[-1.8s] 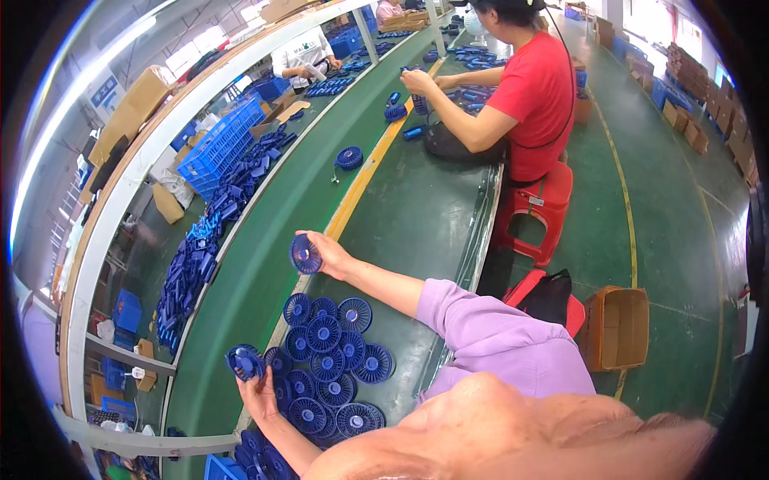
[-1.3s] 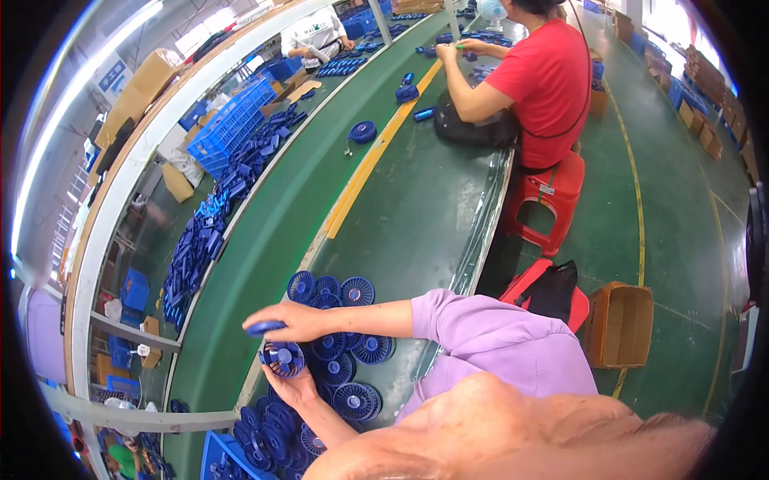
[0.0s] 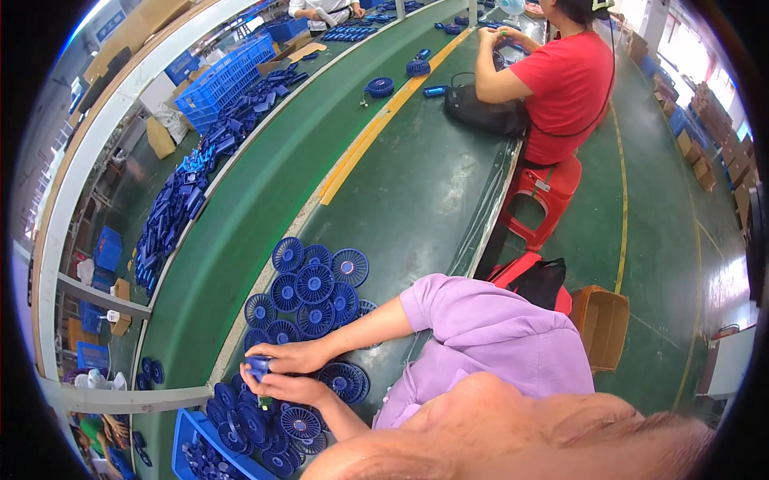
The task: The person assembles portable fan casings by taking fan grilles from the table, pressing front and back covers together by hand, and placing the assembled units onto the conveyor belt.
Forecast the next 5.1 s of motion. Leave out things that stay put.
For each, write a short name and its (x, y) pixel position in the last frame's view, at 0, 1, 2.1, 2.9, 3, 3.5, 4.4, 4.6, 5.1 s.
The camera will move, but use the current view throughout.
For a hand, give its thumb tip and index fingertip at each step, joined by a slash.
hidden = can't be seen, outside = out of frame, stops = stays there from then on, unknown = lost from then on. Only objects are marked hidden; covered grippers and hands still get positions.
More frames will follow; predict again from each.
blue round fan front cover: (257, 362) (194, 314) (170, 395) stops
blue fan housing with motor: (257, 371) (199, 310) (177, 378) stops
left hand: (261, 377)/(244, 370) (332, 339)/(318, 327) (347, 330)/(327, 318) stops
right hand: (270, 373)/(248, 358) (252, 244)/(250, 209) (295, 256)/(282, 235) stops

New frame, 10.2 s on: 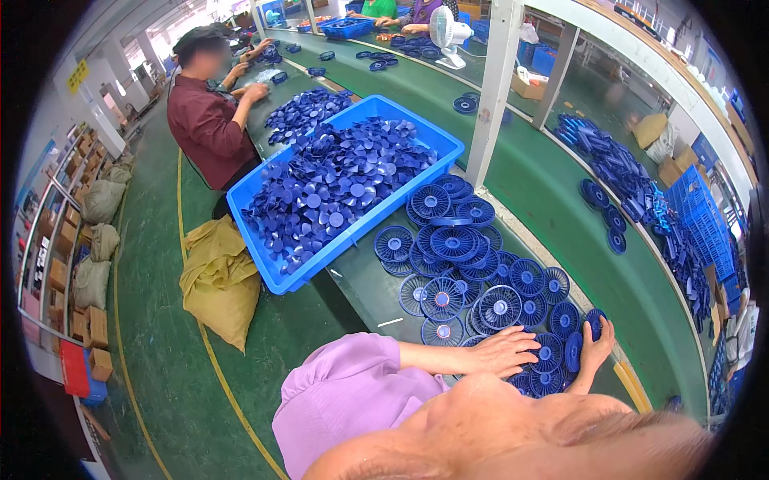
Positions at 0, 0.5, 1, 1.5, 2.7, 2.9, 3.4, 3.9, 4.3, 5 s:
pair of blue fan grilles: (615, 230) (615, 230) (615, 230) (615, 230) (615, 230) (615, 230) (665, 247) (645, 296) (613, 322) (613, 322)
stack of blue fan grilles: (595, 194) (595, 194) (595, 194) (595, 194) (595, 194) (595, 194) (595, 194) (595, 194) (595, 194) (656, 251)
right hand: (588, 325)/(603, 318) (588, 326)/(603, 318) (588, 325)/(603, 318) (587, 325)/(602, 317) (609, 292)/(628, 277) (626, 269)/(649, 254) (633, 274)/(642, 264) (620, 331)/(628, 312) (614, 325)/(611, 307) (638, 276)/(646, 259)

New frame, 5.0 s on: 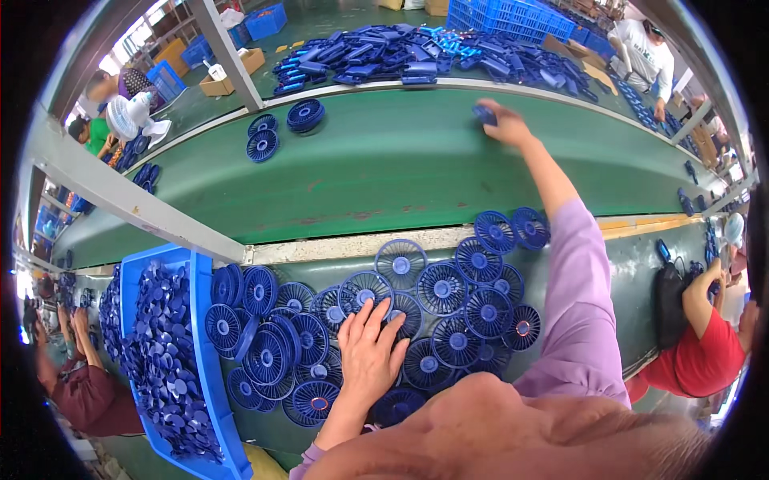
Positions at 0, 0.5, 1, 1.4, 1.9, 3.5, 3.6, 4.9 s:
pair of blue fan grilles: (511, 230) (511, 230) (490, 224) (516, 286) (529, 297) hidden hidden hidden
stack of blue fan grilles: (485, 114) (562, 279) (566, 376) (566, 376) (566, 376) hidden hidden hidden
blue fan grille with red logo: (521, 328) (521, 328) (521, 328) (521, 328) hidden (378, 339) (377, 328) (377, 328)
left hand: (404, 342)/(401, 319) (400, 336)/(398, 316) (403, 335)/(399, 315) (403, 333)/(398, 314) (408, 334)/(400, 315) (344, 351)/(309, 316) (349, 347)/(316, 312) (382, 328)/(372, 306)
right hand: (487, 126)/(480, 102) (544, 273)/(533, 238) (486, 226)/(480, 191) (509, 283)/(503, 258) (552, 269)/(559, 247) (397, 329)/(344, 312) (403, 335)/(345, 317) (470, 271)/(458, 250)

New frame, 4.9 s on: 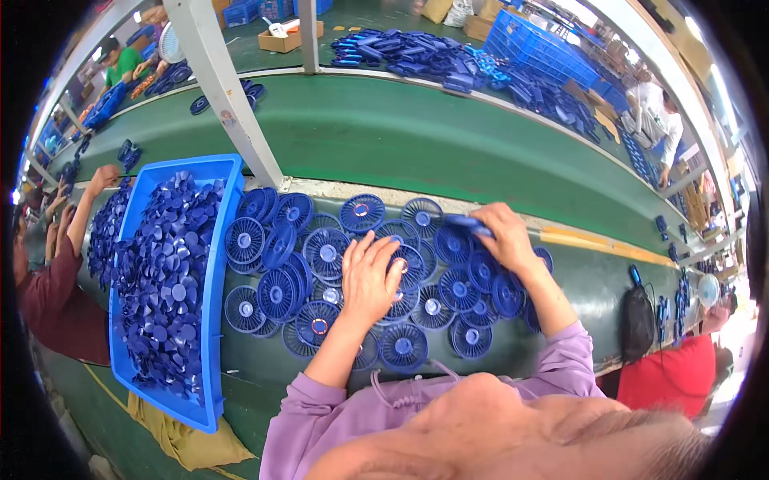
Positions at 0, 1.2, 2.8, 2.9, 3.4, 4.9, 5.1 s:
blue round fan grille: (466, 224) (491, 238) (589, 316) (602, 343) (584, 351) (574, 305) (571, 304)
left hand: (402, 263)/(395, 244) (395, 249)/(392, 232) (386, 238)/(388, 224) (386, 237)/(389, 224) (388, 236)/(391, 224) (430, 362)/(471, 355) outside
right hand: (479, 234)/(474, 212) (469, 217)/(472, 196) (541, 262)/(550, 243) (559, 281)/(574, 268) (547, 296)/(565, 283) (558, 293)/(572, 278) (561, 292)/(573, 277)

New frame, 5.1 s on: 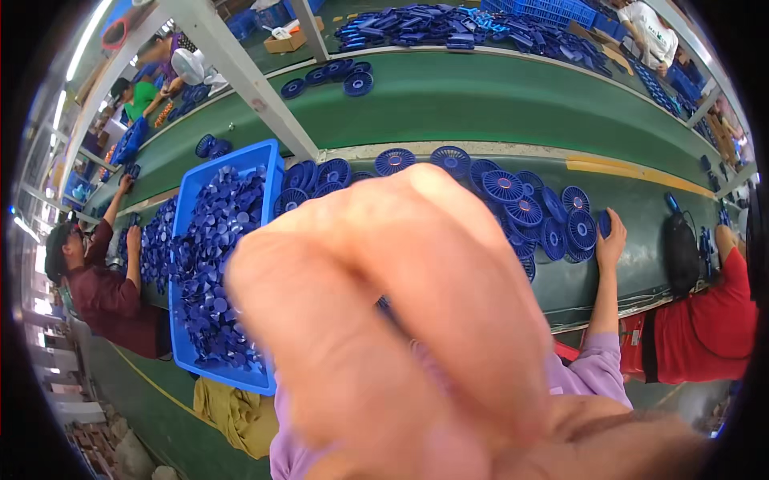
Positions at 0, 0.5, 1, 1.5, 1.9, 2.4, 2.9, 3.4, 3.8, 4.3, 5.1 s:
small bunch of blue fan grilles: (350, 68) (350, 68) (350, 68) (350, 68) (350, 68) (350, 68) (350, 68) (350, 68) (390, 57) (447, 68) (578, 205)
left hand: (379, 260)/(459, 270) (115, 271)/(169, 307) (139, 309)/(180, 380) (445, 361)/(364, 447) (390, 367)/(312, 403) (222, 345)/(251, 367) (412, 211)/(414, 192) (415, 219)/(419, 198) (413, 222)/(418, 204) (409, 220)/(415, 204) (410, 217)/(415, 201)
right hand: (600, 225)/(608, 208) (604, 227)/(613, 210) (600, 226)/(610, 211) (597, 228)/(608, 212) (595, 227)/(607, 210) (592, 225)/(605, 208) (605, 227)/(609, 210) (473, 70)/(491, 67) (410, 62)/(435, 57) (459, 84)/(467, 71) (547, 156)/(555, 130)

